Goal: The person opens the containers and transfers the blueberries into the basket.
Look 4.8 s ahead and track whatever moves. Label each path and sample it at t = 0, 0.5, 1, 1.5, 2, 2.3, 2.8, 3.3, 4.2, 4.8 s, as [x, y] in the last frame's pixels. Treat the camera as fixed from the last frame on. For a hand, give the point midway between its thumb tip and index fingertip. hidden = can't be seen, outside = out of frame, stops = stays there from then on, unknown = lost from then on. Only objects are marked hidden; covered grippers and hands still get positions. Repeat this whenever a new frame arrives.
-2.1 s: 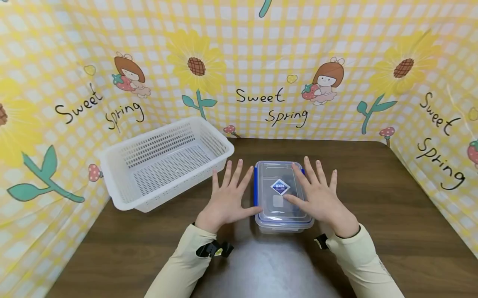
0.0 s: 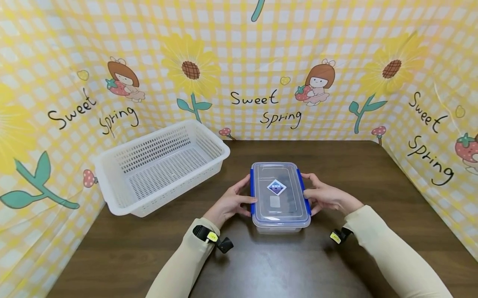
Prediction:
right hand: [293, 185] [291, 185] [290, 185] [291, 185] [299, 190] [300, 192] [297, 186] [291, 190] stops

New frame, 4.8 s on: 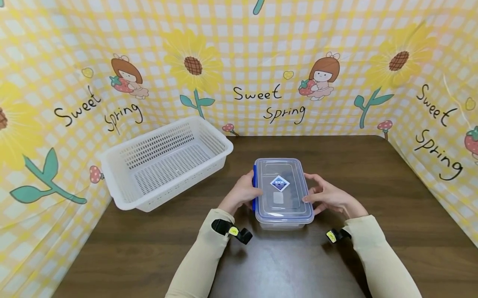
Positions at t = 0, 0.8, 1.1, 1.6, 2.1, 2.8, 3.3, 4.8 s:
clear plastic lid with blue label: [283, 190] [283, 190] [283, 190] [283, 190] [282, 189] [282, 188] [284, 181] [352, 194]
left hand: [251, 181] [244, 188] [242, 191] [242, 185] [245, 190] [248, 192] [248, 185] [326, 187]
right hand: [295, 186] [294, 186] [295, 186] [302, 185] [299, 194] [299, 194] [302, 188] [372, 203]

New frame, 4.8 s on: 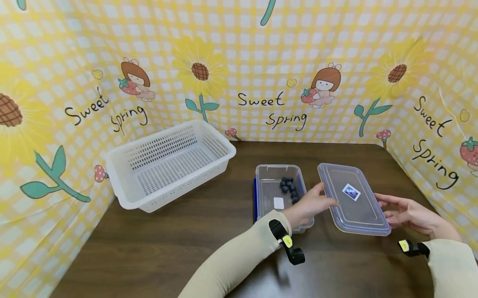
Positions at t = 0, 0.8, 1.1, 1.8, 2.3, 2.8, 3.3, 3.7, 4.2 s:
clear plastic lid with blue label: [353, 199] [352, 217] stops
left hand: [327, 192] [329, 205] [333, 206] [325, 186] [282, 164] [281, 192] [288, 211] [291, 216] [291, 219]
right hand: [372, 208] [371, 220] [367, 218] [348, 183] [312, 180] [300, 192] [299, 194] stops

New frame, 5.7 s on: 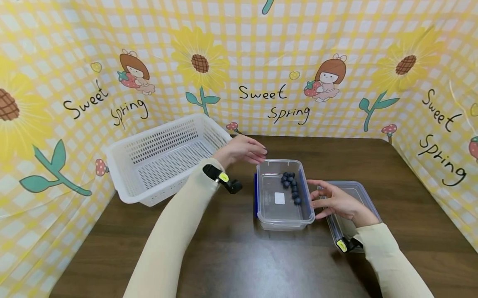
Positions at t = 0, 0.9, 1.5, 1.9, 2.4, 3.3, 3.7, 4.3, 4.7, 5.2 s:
blueberry: [264, 151] [196, 127] [178, 140] [172, 148] [163, 158] stops
left hand: [258, 151] [190, 127] [172, 139] [171, 137] [207, 130] [276, 176] [287, 192] [289, 201] [293, 209] [296, 211]

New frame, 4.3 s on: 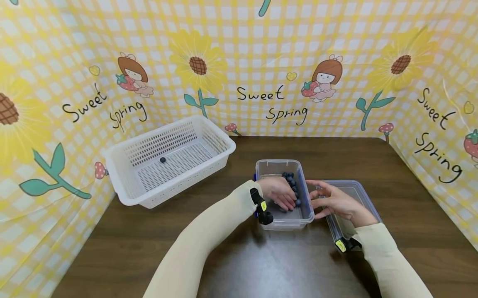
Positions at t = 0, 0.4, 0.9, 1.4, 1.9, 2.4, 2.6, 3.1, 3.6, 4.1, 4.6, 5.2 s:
blueberry: [298, 202] [298, 198] [298, 193] [298, 188] [281, 155] [249, 137] [237, 134] [195, 130] [173, 141] [176, 157] stops
left hand: [288, 201] [292, 209] [295, 210] [291, 186] [272, 155] [241, 137] [228, 134] [189, 129] [167, 138] [161, 136] [190, 126] [243, 146]

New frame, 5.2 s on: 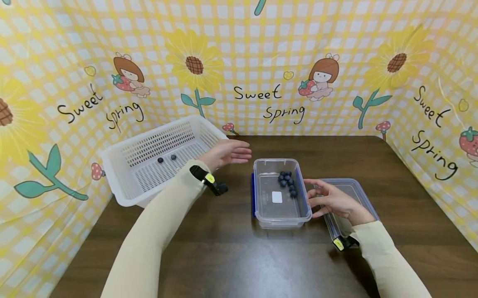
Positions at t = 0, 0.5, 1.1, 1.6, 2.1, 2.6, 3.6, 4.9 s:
blueberry: [293, 194] [293, 194] [293, 194] [295, 197] [294, 191] [281, 166] [210, 134] [179, 150]
left hand: [240, 145] [272, 174] [286, 191] [289, 196] [286, 190] [272, 165] [203, 134] [159, 142]

